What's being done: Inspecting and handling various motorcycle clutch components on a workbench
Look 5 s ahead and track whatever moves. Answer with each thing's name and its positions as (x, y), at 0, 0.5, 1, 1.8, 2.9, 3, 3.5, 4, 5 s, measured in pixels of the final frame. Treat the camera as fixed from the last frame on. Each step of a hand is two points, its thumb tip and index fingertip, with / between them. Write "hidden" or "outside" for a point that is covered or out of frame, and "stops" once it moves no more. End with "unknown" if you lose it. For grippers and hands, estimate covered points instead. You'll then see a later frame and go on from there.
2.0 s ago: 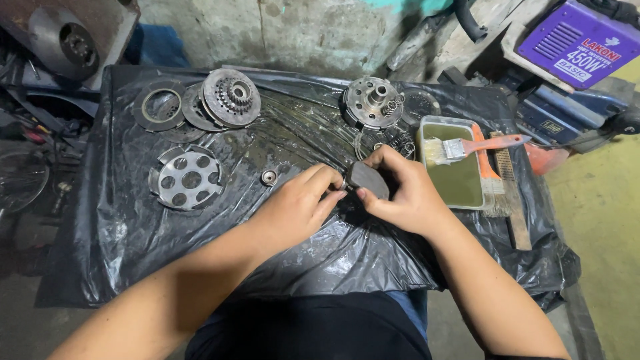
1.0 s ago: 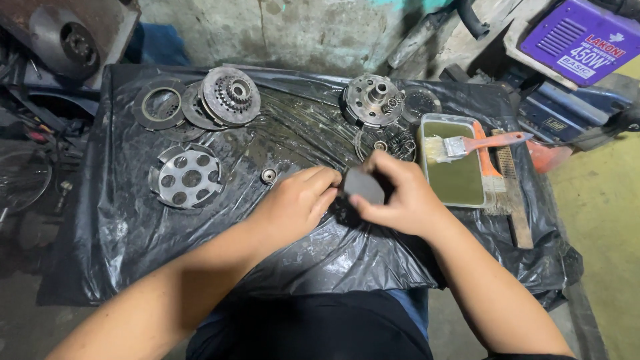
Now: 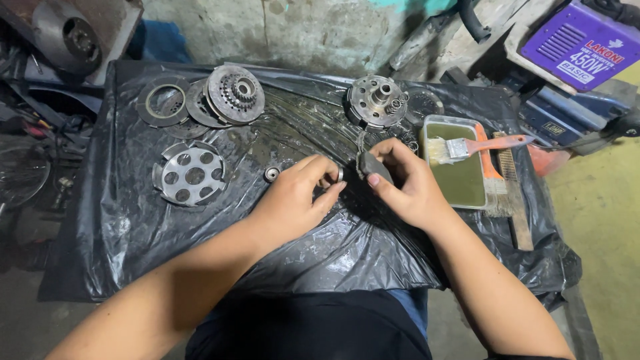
dark gray abrasive pad: (373, 168) (367, 188) (368, 184) (366, 195) (364, 200) (366, 183) (363, 192) stops
small shiny metal ring: (339, 175) (344, 187) (346, 188) hidden hidden hidden hidden hidden hidden
left hand: (340, 183)/(335, 180) (340, 189)/(340, 185) (341, 190)/(341, 188) stops
right hand: (370, 176)/(369, 160) (355, 202)/(363, 175) (355, 196)/(369, 173) (353, 210)/(364, 183) (351, 215)/(361, 190) (353, 196)/(369, 173) (351, 208)/(362, 183) (353, 208)/(364, 183) (353, 204)/(366, 180)

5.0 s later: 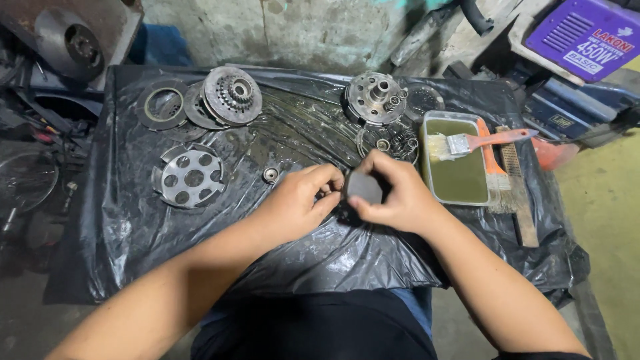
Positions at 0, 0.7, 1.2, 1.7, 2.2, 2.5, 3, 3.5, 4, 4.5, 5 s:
right hand: (351, 203)/(364, 178) (350, 193)/(362, 169) (344, 206)/(354, 182) (349, 187)/(360, 165) (348, 199)/(357, 176) (348, 200)/(359, 175) (350, 188)/(361, 168) (345, 202)/(354, 179) (350, 187)/(363, 166) (346, 198)/(357, 176) (347, 197)/(357, 174)

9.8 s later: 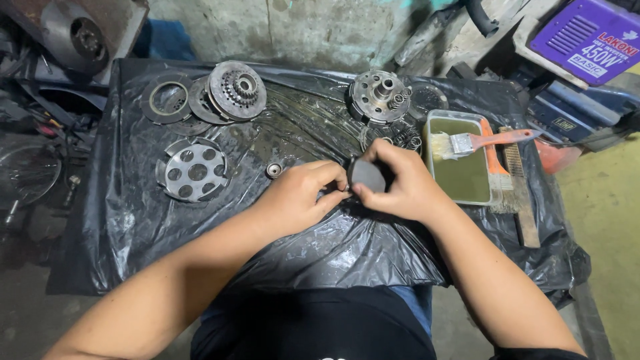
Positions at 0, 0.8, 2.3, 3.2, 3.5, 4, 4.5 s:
dark gray abrasive pad: (367, 176) (365, 191) (365, 181) (365, 189) (367, 180) (366, 187) (368, 176)
right hand: (356, 190)/(366, 168) (354, 204)/(361, 182) (352, 195)/(361, 172) (352, 202)/(361, 180) (355, 193)/(365, 173) (354, 201)/(361, 180) (356, 190)/(367, 169)

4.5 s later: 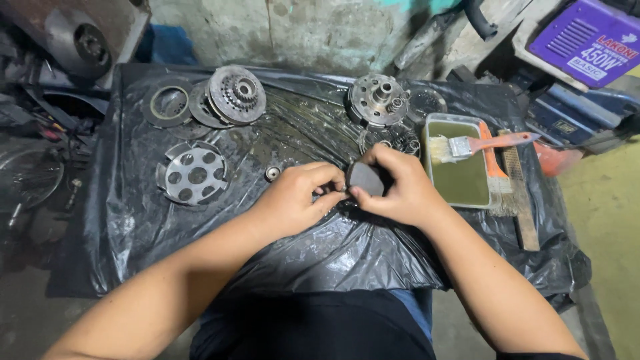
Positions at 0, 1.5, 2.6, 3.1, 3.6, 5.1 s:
dark gray abrasive pad: (365, 179) (366, 179) (368, 178) (368, 175) (368, 175) (366, 157)
small shiny metal ring: (345, 189) (346, 187) (347, 188) (346, 185) (346, 186) (339, 164)
left hand: (340, 193)/(340, 190) (341, 190)/(339, 187) (342, 193)/(340, 189) (343, 192)/(340, 189) (344, 192)/(340, 188) (335, 166)/(340, 154)
right hand: (353, 192)/(365, 172) (355, 192)/(364, 169) (356, 190)/(365, 169) (357, 188)/(366, 166) (357, 187)/(366, 165) (384, 155)/(356, 154)

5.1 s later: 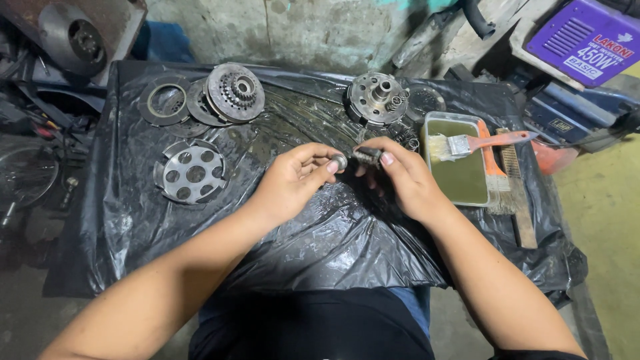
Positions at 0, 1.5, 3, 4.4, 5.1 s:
dark gray abrasive pad: (367, 156) (363, 169) (368, 177) (370, 175) (372, 168)
small shiny metal ring: (339, 163) (344, 166) (348, 175) stops
left hand: (336, 165)/(340, 153) (345, 173)/(345, 159) (344, 180)/(348, 171) (340, 182)/(345, 178) (339, 179)/(344, 177)
right hand: (384, 154)/(357, 153) (368, 171)/(359, 163) (369, 178)/(362, 162) (358, 189)/(365, 159) (358, 180)/(365, 156)

